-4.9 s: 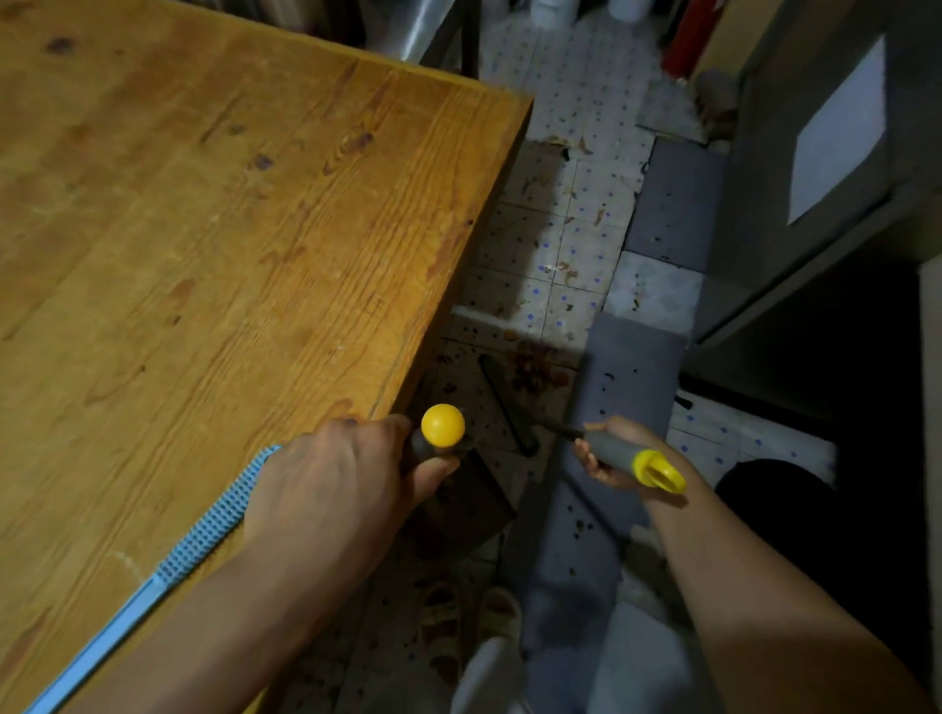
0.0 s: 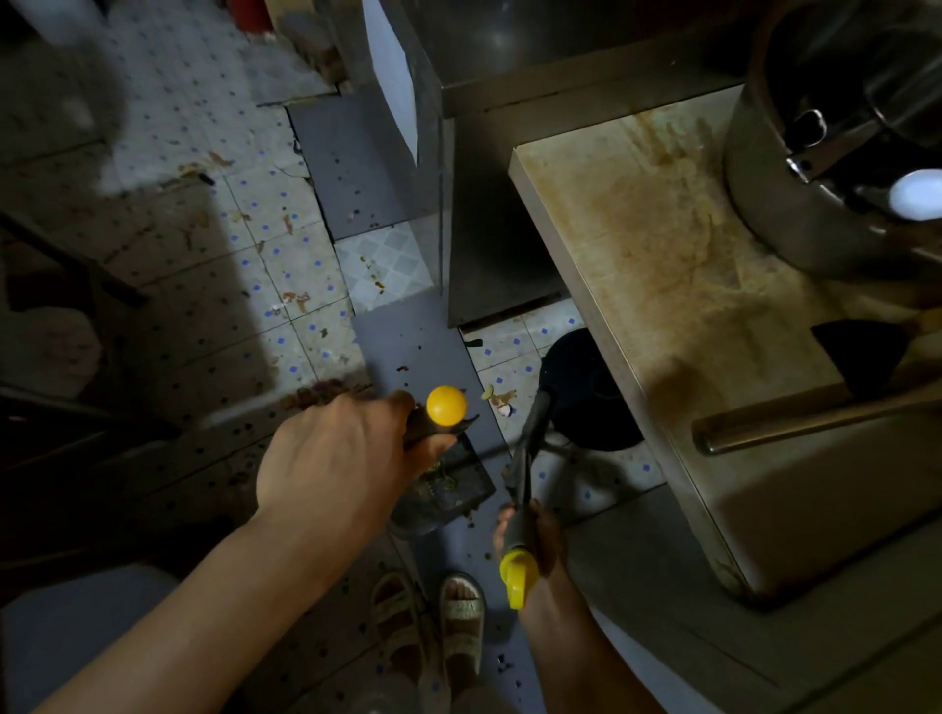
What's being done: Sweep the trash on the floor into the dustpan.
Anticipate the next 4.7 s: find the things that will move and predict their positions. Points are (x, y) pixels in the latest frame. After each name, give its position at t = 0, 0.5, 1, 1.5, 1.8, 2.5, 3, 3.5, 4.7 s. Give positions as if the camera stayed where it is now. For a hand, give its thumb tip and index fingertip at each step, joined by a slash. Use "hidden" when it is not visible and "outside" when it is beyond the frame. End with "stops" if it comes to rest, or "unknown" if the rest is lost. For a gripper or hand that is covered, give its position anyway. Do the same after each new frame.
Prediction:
dark dustpan with yellow-tipped long handle: (439, 474) (452, 463) (483, 426) (501, 389) (495, 385) (472, 405) (462, 426) (461, 440) (526, 395)
gray broom with yellow handle end: hidden (546, 462) (552, 432) (551, 406) (542, 405) (549, 417) (534, 443) (558, 428) (568, 440)
small pile of food scraps: (500, 400) (500, 400) (500, 400) (500, 400) (517, 386) (501, 393) (468, 423) (467, 437) (525, 397)
left hand: (462, 425)/(425, 393) (474, 407)/(431, 390) (500, 366)/(454, 363) (515, 328)/(464, 334) (509, 319)/(461, 322) (476, 336)/(432, 341) (475, 350)/(430, 354) (466, 365)/(423, 370) (544, 327)/(496, 335)

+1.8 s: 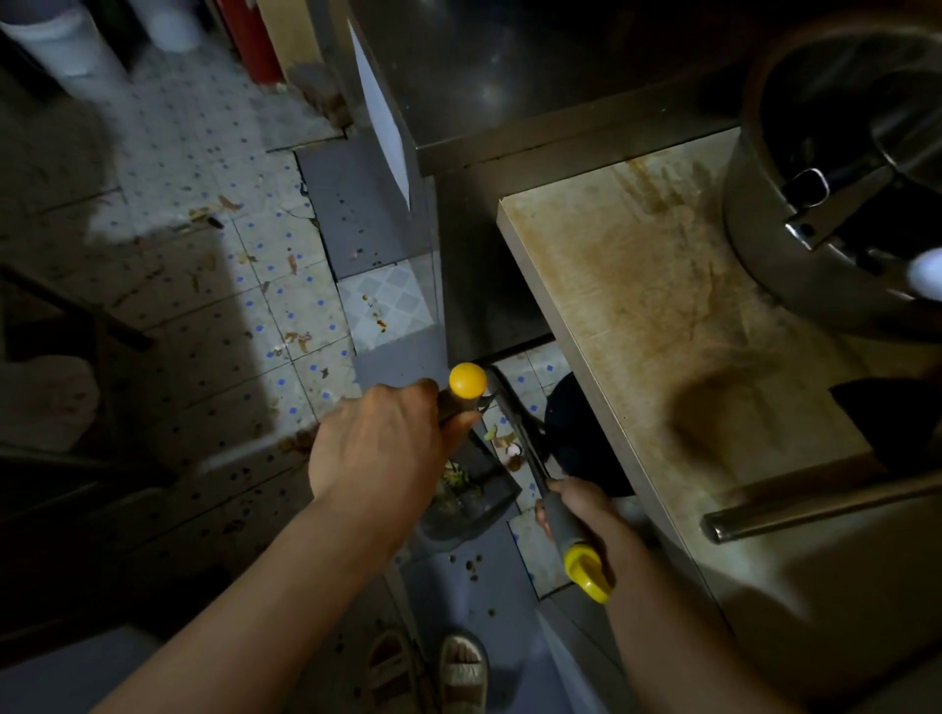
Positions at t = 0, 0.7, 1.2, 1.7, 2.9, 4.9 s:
dark dustpan with yellow-tipped long handle: (465, 474) (439, 498) (427, 523) (426, 539) (504, 480) (465, 541)
gray broom with yellow handle end: (536, 468) (541, 484) (523, 517) (550, 499) (563, 509) (551, 547)
small pile of food scraps: (506, 449) (484, 465) (442, 508) (432, 536) (505, 480) (472, 550)
left hand: (480, 401)/(430, 400) (443, 421)/(398, 423) (440, 437)/(395, 437) (430, 456)/(387, 456) (522, 405)/(471, 410) (484, 460)/(434, 460)
right hand: (545, 487)/(544, 505) (562, 508)/(560, 529) (552, 526)/(550, 551) (576, 512)/(578, 530) (591, 526)/(601, 523) (588, 564)/(586, 576)

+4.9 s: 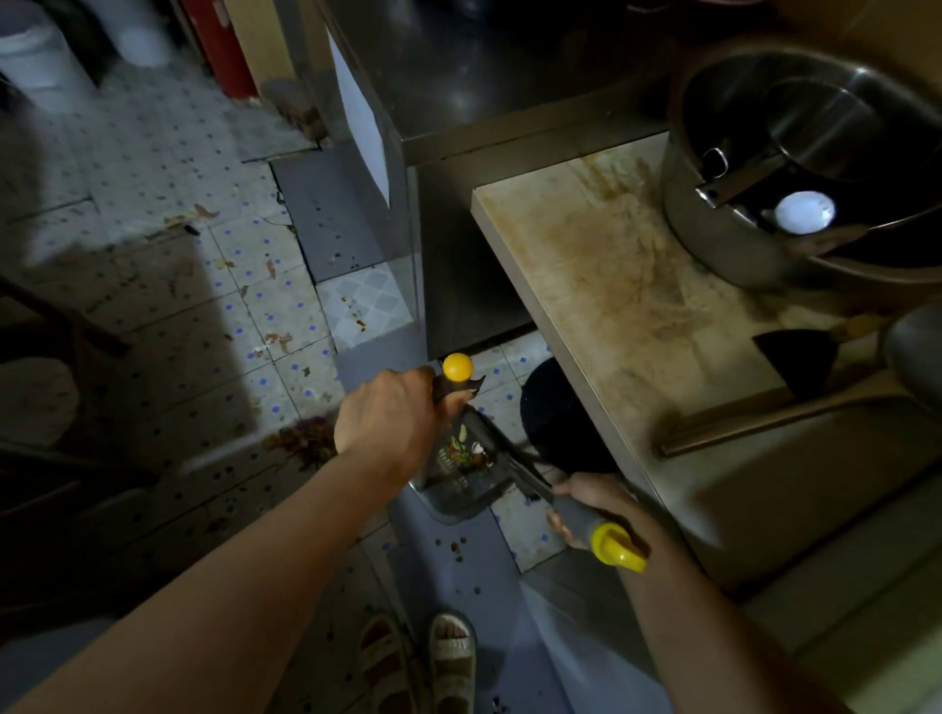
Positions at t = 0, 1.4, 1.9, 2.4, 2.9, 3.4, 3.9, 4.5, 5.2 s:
dark dustpan with yellow-tipped long handle: (458, 453) (402, 516) (433, 498) (472, 438) (500, 410) (494, 410) (485, 415) (476, 459) (473, 473)
gray broom with yellow handle end: (530, 480) hidden hidden hidden (536, 430) (541, 450) (531, 458) (539, 471) (540, 488)
small pile of food scraps: (465, 452) (400, 519) (429, 502) (475, 430) (510, 387) (509, 392) (495, 399) (482, 467) (481, 491)
left hand: (472, 384)/(429, 392) (390, 469)/(350, 446) (432, 435)/(390, 437) (494, 361)/(449, 365) (523, 330)/(483, 338) (516, 324)/(473, 334) (504, 344)/(464, 350) (486, 380)/(443, 387) (490, 392)/(447, 399)

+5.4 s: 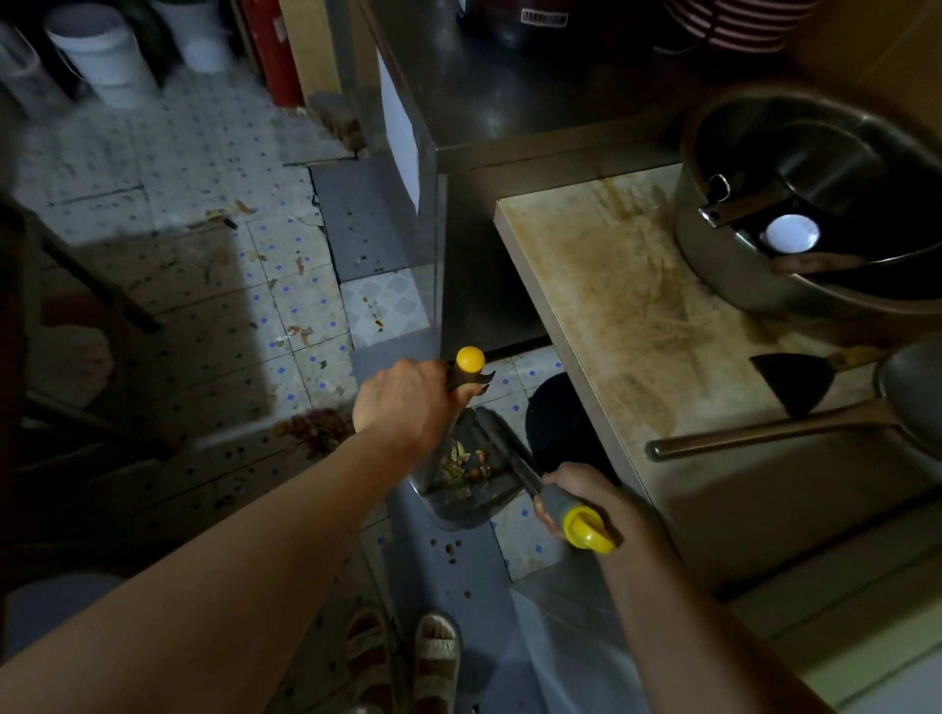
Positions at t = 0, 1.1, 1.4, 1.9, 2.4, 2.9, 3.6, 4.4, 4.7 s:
dark dustpan with yellow-tipped long handle: (465, 456) (172, 501) (120, 470) (123, 422) (316, 364) (417, 337) (438, 329) (460, 327) (457, 333)
gray broom with yellow handle end: (530, 476) (343, 436) (313, 426) (306, 402) (449, 395) (495, 364) (516, 395) (519, 378) (504, 388)
small pile of food scraps: (467, 465) (175, 508) (157, 474) (127, 420) (309, 369) (416, 342) (437, 333) (457, 330) (456, 336)
left hand: (478, 376)/(438, 383) (118, 431)/(95, 446) (79, 411)/(56, 436) (105, 356)/(87, 373) (306, 304)/(272, 326) (422, 274)/(385, 288) (453, 264)/(417, 279) (489, 261)/(450, 269) (491, 262)/(453, 270)
right hand: (549, 478)/(543, 496) (368, 423)/(359, 430) (334, 414)/(333, 413) (331, 406)/(335, 387) (464, 402)/(450, 404) (509, 377)/(504, 380) (519, 408)/(522, 425) (521, 380)/(516, 388) (520, 393)/(520, 398)

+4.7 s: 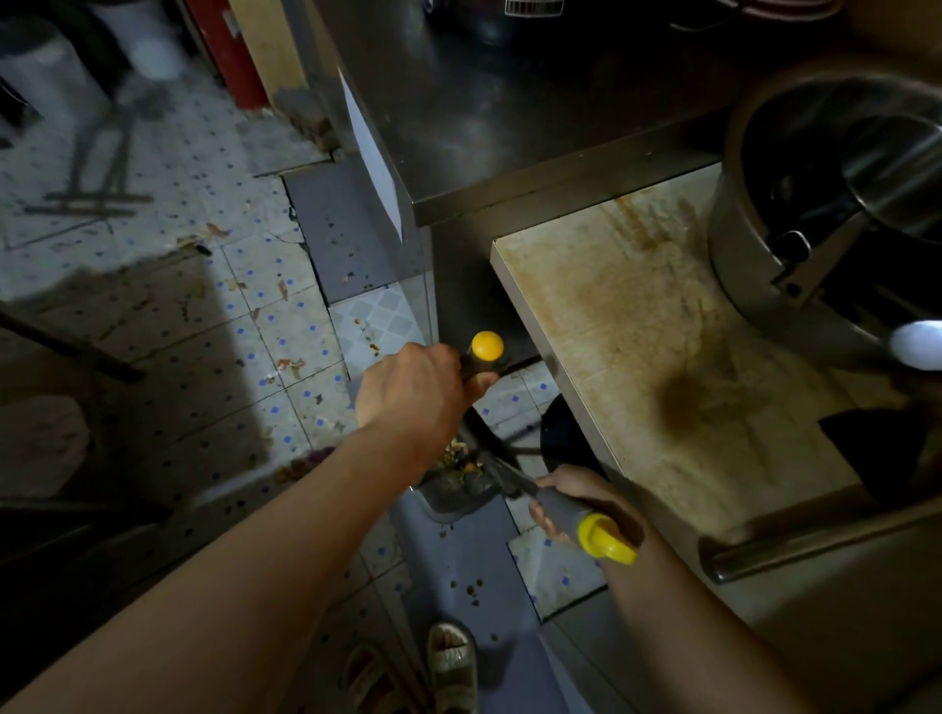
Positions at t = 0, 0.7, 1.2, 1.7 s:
dark dustpan with yellow-tipped long handle: (459, 456) (453, 479) (447, 496) (450, 486)
gray broom with yellow handle end: (521, 481) (531, 482) (528, 504) (521, 492)
small pile of food scraps: (458, 461) (449, 482) (446, 501) (449, 493)
left hand: (494, 362)/(446, 367) (475, 391)/(429, 396) (466, 402)/(419, 411) (463, 405)/(416, 409)
right hand: (540, 483)/(542, 498) (544, 496)/(544, 493) (560, 521)/(565, 536) (547, 500)/(542, 513)

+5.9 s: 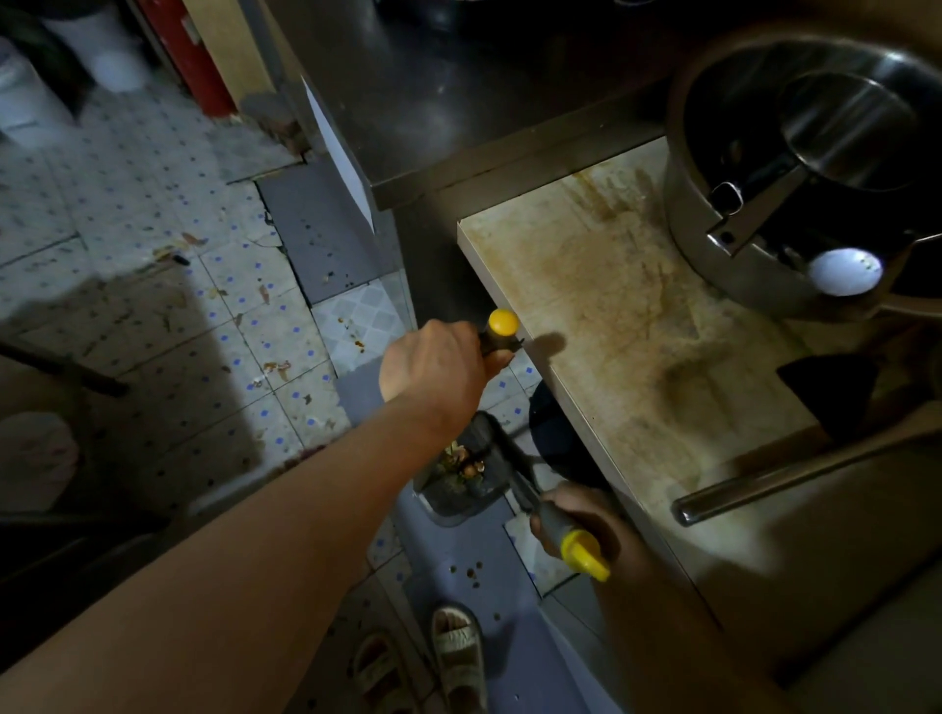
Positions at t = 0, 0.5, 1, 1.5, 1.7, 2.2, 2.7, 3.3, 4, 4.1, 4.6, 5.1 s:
dark dustpan with yellow-tipped long handle: (464, 456) (463, 458) (465, 458) (458, 437) (450, 451) (450, 451) (442, 459) (380, 538) (204, 630) (148, 636) outside outside
gray broom with yellow handle end: hidden hidden (552, 497) (520, 457) (510, 481) (533, 463) (508, 490) (477, 501) (357, 518) (328, 520) (228, 505) (214, 485)
small pile of food scraps: (462, 464) (461, 463) (463, 467) (457, 447) (453, 454) (447, 457) (444, 465) (383, 545) (213, 635) (161, 646) outside outside
left hand: (507, 341)/(460, 344) (499, 340)/(456, 344) (502, 336)/(457, 342) (490, 315)/(450, 323) (490, 327)/(449, 331) (465, 358)/(424, 360) (464, 374)/(423, 379) (355, 442)/(311, 456) (87, 551)/(67, 567) (29, 569)/(14, 587) outside outside

